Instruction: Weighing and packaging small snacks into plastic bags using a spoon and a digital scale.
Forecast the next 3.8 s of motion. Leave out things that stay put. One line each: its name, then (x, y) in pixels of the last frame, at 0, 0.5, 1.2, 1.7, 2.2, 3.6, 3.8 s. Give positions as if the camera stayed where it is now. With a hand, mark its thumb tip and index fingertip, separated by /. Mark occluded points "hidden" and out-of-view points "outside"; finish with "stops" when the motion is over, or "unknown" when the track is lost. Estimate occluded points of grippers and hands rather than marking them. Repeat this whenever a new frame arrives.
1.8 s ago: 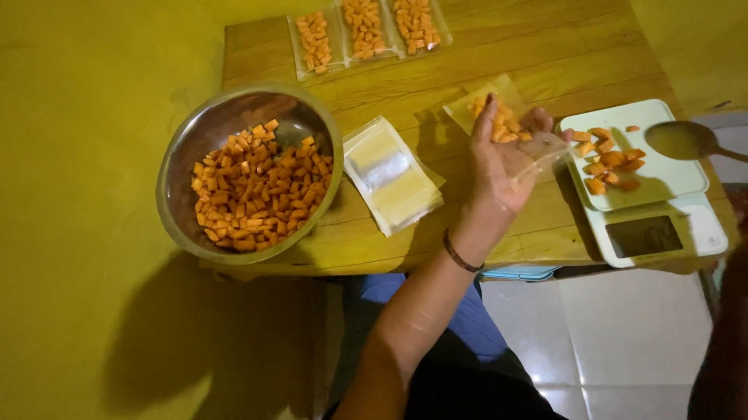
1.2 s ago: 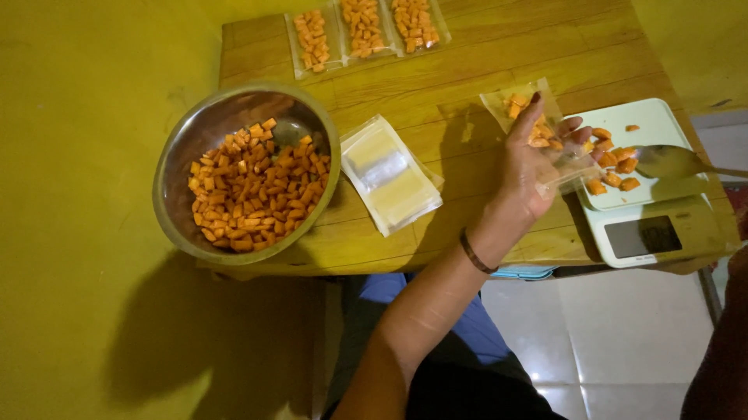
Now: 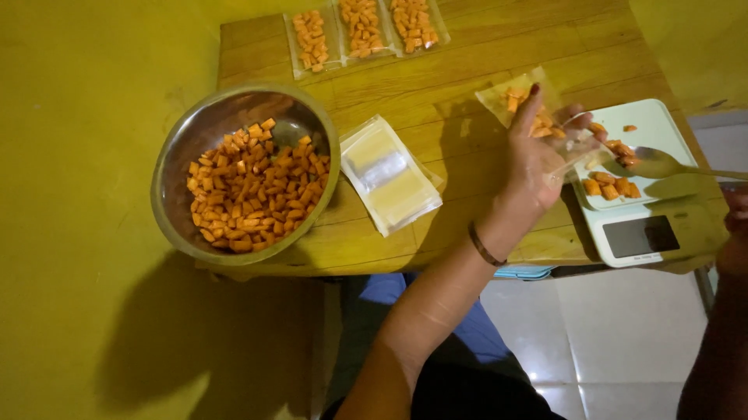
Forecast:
clear plastic bag of orange snacks: (542, 124) (516, 125) (515, 128) (505, 134) (489, 128) (467, 114) (468, 115)
metal spoon: (683, 168) (654, 167) (617, 163) (599, 157) (583, 156) (579, 119) (579, 125)
left hand: (541, 89)/(548, 93) (486, 95)/(514, 92) (478, 99)/(522, 90) (474, 119)/(511, 100) (470, 102)/(514, 101) (467, 91)/(468, 88) (467, 95)/(470, 88)
right hand: (729, 198)/(710, 196) (713, 193)/(716, 199) (733, 171)/(695, 174) (725, 142)/(692, 152) (709, 139)/(677, 152) (672, 83)/(648, 95) (665, 87)/(646, 102)

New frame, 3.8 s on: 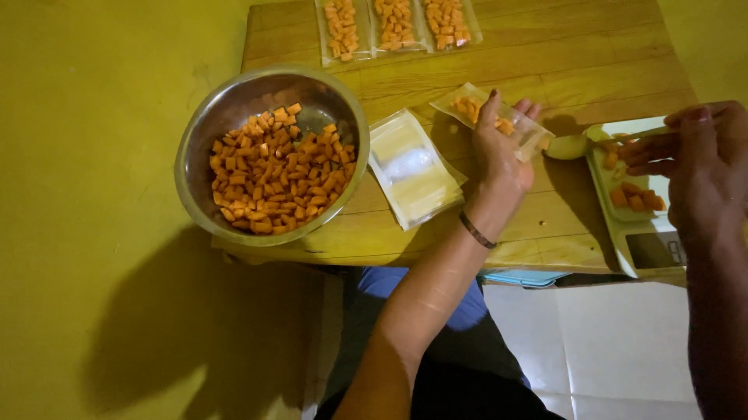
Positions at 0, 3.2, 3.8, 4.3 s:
clear plastic bag of orange snacks: (494, 121) (557, 145) (540, 139) (523, 149)
metal spoon: (608, 140) (680, 180) (632, 158) (642, 203)
left hand: (496, 101)/(498, 94) (552, 115)/(568, 118) (530, 106)/(578, 113) (518, 123)/(544, 127)
right hand: (701, 108)/(678, 122) (726, 190)/(741, 198) outside/(707, 154) (687, 195)/(649, 230)

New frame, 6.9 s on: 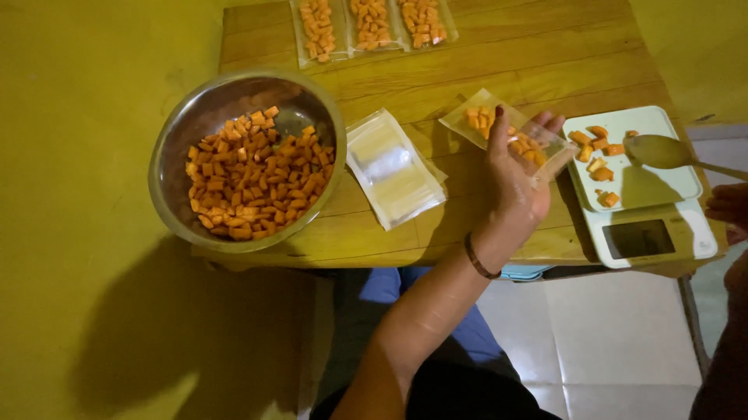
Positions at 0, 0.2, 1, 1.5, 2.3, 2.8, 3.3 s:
clear plastic bag of orange snacks: (511, 138) (516, 136) (532, 127) (520, 129) (522, 133) (514, 131) (516, 135)
metal spoon: (672, 167) (680, 162) (659, 166) (672, 165) (603, 141) (651, 149) (685, 127)
left hand: (497, 113)/(533, 111) (506, 113)/(506, 103) (524, 99)/(539, 93) (504, 102)/(539, 101) (493, 102)/(551, 103) (486, 103)/(537, 103) (497, 106)/(528, 103)

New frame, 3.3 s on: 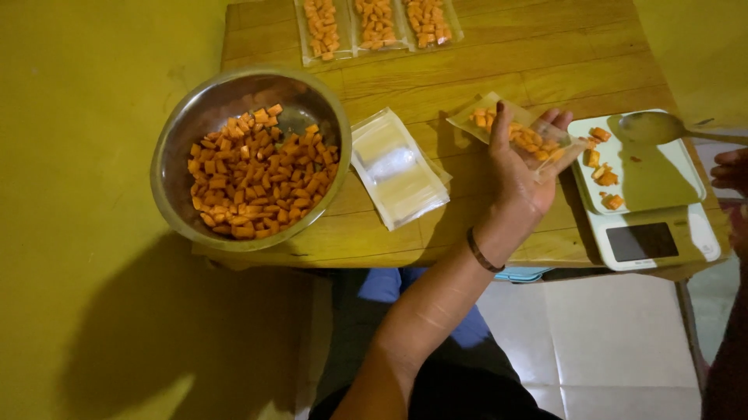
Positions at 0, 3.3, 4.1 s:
clear plastic bag of orange snacks: (519, 136) (539, 145) (528, 136)
metal spoon: (685, 131) (672, 182) (669, 181)
left hand: (500, 107)/(530, 104) (530, 113)/(549, 115) (521, 107)/(542, 106)
right hand: (730, 190)/(725, 157) outside/(719, 217) outside/(716, 213)

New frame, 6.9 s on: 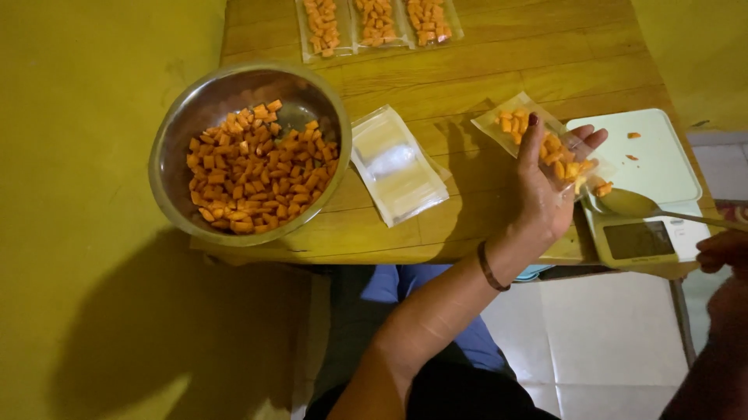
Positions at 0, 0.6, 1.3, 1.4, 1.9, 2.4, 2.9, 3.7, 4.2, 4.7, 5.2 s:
clear plastic bag of orange snacks: (545, 145) (522, 140) (521, 145) (523, 145) (515, 145) (510, 148) (514, 153) (520, 155) (528, 155) (502, 140) (514, 144)
metal spoon: (660, 211) (661, 194) (616, 175) (636, 177) (657, 164) (674, 155) (690, 168) (671, 194) (640, 195) (636, 198) (596, 164)
left hand: (533, 117)/(560, 121) (508, 114)/(539, 111) (489, 113)/(543, 116) (488, 114)/(539, 115) (486, 118)/(542, 121) (484, 121)/(532, 122) (490, 128)/(525, 125) (503, 127)/(551, 133) (511, 125)/(549, 128) (471, 114)/(527, 113) (482, 114)/(552, 120)
right hand: outside/(710, 251) (745, 243)/(705, 238) (726, 165)/(687, 185) (738, 177)/(708, 172) unknown

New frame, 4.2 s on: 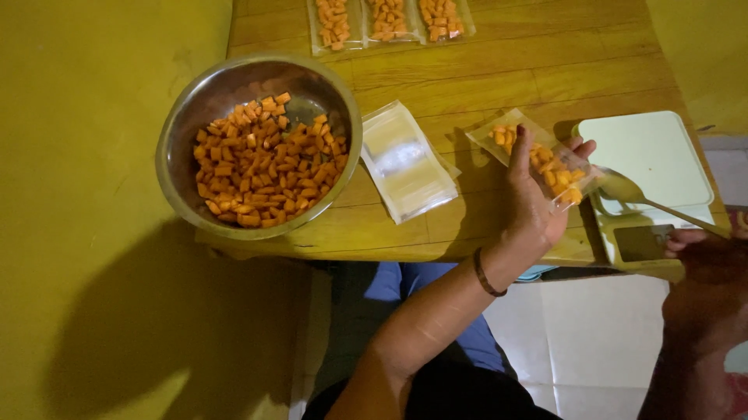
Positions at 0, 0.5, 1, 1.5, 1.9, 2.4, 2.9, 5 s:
clear plastic bag of orange snacks: (536, 159) (511, 143) (523, 148) (525, 143) (535, 139) (533, 135) (507, 126) (487, 116)
metal spoon: (647, 202) (643, 205) (606, 170) (646, 176) (611, 156) (608, 160) (647, 169) (345, 169)
left hand: (521, 128)/(559, 132) (480, 116)/(537, 116) (492, 117)/(563, 125) (492, 109)/(541, 116) (503, 108)/(563, 108) (509, 107)/(569, 105) (509, 112)/(519, 111) (488, 118)/(478, 103)
right hand: (682, 236)/(673, 244) (743, 245)/(699, 244) (730, 144)/(695, 156) (712, 174)/(691, 178) (713, 106)/(697, 129) (719, 142)/(687, 161) (700, 209)/(704, 205) unknown

